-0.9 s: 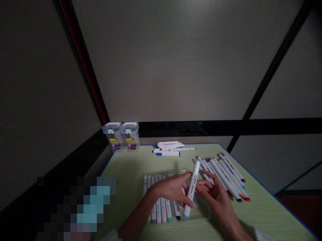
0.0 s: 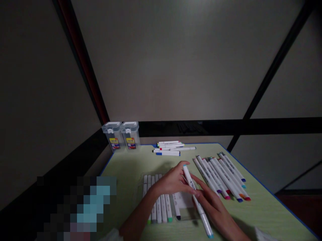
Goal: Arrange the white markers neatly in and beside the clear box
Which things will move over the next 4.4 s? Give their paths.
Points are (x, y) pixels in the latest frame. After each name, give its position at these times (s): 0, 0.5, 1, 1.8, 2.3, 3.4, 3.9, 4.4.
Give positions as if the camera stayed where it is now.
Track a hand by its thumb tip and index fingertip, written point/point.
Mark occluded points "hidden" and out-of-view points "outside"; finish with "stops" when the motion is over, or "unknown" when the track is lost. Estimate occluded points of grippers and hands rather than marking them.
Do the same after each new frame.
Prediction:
white marker with light-blue ends: (196, 199) (185, 187) (181, 191) (179, 192) stops
left hand: (197, 198)/(192, 165) (184, 171)/(175, 164) (180, 175)/(175, 167) (177, 178)/(172, 170) (176, 179)/(172, 170) (176, 177)/(172, 169) (175, 178)/(172, 168) (176, 178)/(173, 165)
right hand: (195, 191)/(189, 175) (190, 197)/(185, 182) (186, 220)/(179, 202) (185, 225)/(177, 197) (188, 227)/(179, 197) (186, 224)/(177, 197) (186, 223)/(175, 204) (185, 223)/(175, 208)

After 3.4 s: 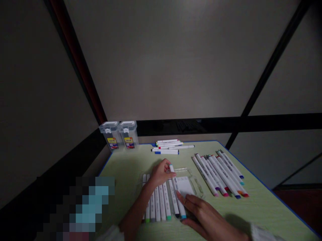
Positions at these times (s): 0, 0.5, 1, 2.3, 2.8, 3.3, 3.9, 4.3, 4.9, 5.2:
white marker with light-blue ends: (177, 190) (177, 190) (176, 190) (176, 190) (177, 190) (177, 190) (177, 189) (176, 189) (181, 189) (180, 184)
left hand: (175, 176)/(171, 167) (174, 176)/(171, 167) (175, 177)/(172, 164) (174, 176)/(172, 167) (174, 176)/(172, 167) (174, 176)/(172, 167) (174, 176)/(172, 166) (176, 175)/(173, 164) (187, 189)/(184, 169) (188, 180)/(187, 173)
right hand: (185, 222)/(176, 195) (185, 221)/(174, 203) (184, 221)/(174, 207) (184, 222)/(174, 207) (185, 222)/(175, 206) (184, 222)/(174, 207) (185, 222)/(175, 208) (185, 221)/(175, 208) (186, 221)/(176, 207) (185, 221)/(175, 200)

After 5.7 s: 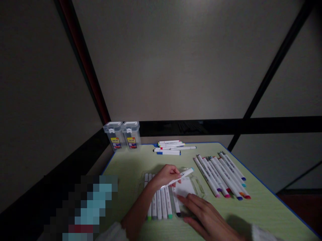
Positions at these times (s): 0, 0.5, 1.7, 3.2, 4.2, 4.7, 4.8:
white marker with light-blue ends: (176, 179) (175, 192) (177, 186) (180, 192) (179, 191) stops
left hand: (185, 176)/(180, 177) (187, 194)/(182, 192) (170, 176)/(169, 176) (175, 172)/(175, 168) (174, 171)/(174, 167) stops
right hand: (186, 220)/(177, 199) (196, 200)/(182, 189) (191, 206)/(182, 203) (184, 227)/(177, 206) (183, 223)/(175, 203) stops

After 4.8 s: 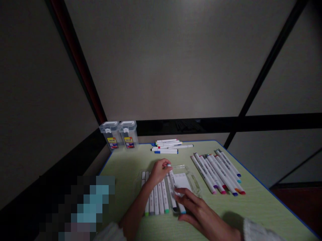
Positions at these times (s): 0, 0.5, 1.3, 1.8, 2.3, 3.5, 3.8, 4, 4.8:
white marker with light-blue ends: (176, 188) (176, 188) (174, 187) (175, 187) (177, 176) (202, 169) (202, 170) stops
left hand: (170, 169)/(171, 165) (170, 168)/(171, 166) (170, 168)/(172, 164) (170, 168)/(172, 164) (165, 161)/(168, 161) (170, 165)/(171, 165) stops
right hand: (180, 219)/(171, 199) (180, 219)/(171, 198) (178, 218)/(172, 199) (179, 216)/(172, 199) (190, 200)/(179, 191) (216, 182)/(203, 166) (216, 181)/(204, 167) (215, 180)/(204, 167) (211, 179)/(203, 168)

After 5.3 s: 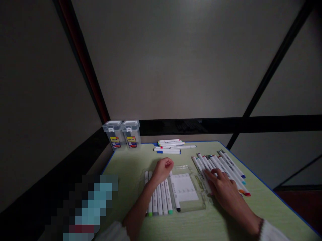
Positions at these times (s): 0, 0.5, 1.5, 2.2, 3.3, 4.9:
left hand: (172, 165)/(174, 166) (172, 166)/(174, 166) (159, 158)/(162, 153) (164, 161)/(163, 151) (163, 161)/(164, 160) (163, 157)/(164, 157)
right hand: (214, 182)/(204, 172) (205, 183)/(198, 178) (191, 217)/(184, 206) (191, 215)/(184, 207) (191, 216)/(183, 207) (193, 216)/(184, 207)

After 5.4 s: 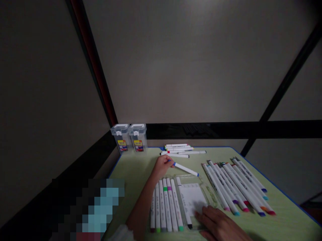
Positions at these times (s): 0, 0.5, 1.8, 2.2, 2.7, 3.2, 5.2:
white marker with dark-blue cap: (185, 169) (186, 177) (190, 191) (189, 192) (191, 194) (192, 192) (192, 198)
left hand: (175, 162)/(172, 162) (174, 161)/(174, 166) (183, 169)/(178, 173) (183, 170)/(178, 174) (184, 171)/(179, 175) (184, 172)/(179, 175) (184, 174)/(182, 177)
right hand: (205, 228)/(195, 220) (203, 223)/(198, 225) (210, 215)/(198, 209) (208, 222)/(195, 218) (210, 222)/(197, 215) (215, 222)/(202, 215) unknown

